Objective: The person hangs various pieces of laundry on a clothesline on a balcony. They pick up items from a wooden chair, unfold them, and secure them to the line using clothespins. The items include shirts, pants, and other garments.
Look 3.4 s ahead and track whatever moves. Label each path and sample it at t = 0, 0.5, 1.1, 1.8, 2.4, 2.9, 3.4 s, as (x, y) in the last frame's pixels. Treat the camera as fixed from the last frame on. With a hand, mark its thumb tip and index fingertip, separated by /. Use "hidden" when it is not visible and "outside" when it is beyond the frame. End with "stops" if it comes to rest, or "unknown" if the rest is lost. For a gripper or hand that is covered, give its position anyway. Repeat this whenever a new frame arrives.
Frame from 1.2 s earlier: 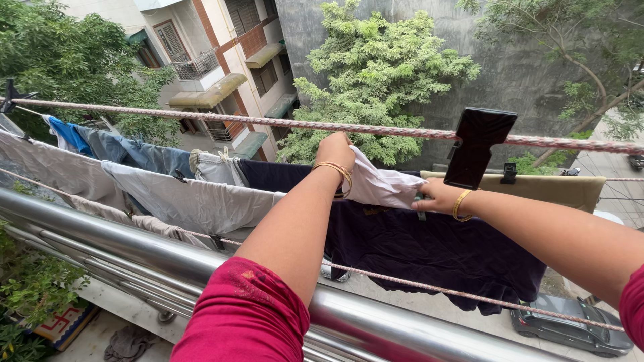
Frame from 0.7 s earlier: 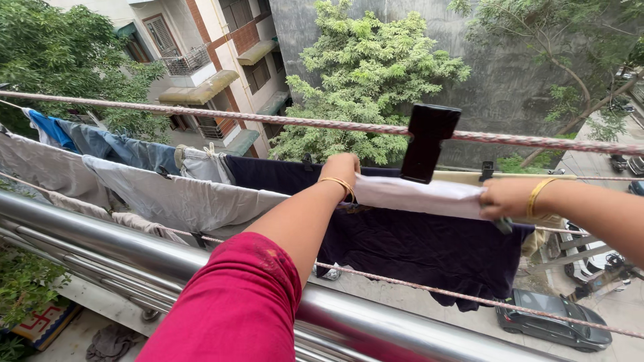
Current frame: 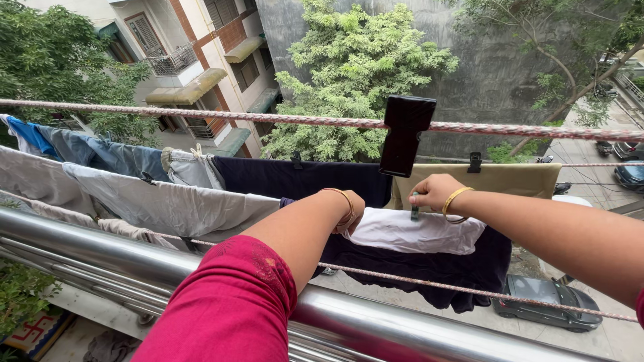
left hand: (329, 226)/(343, 232) (340, 210)/(335, 197) outside outside outside outside outside
right hand: (410, 201)/(412, 199) (418, 212)/(415, 175) outside outside outside outside outside

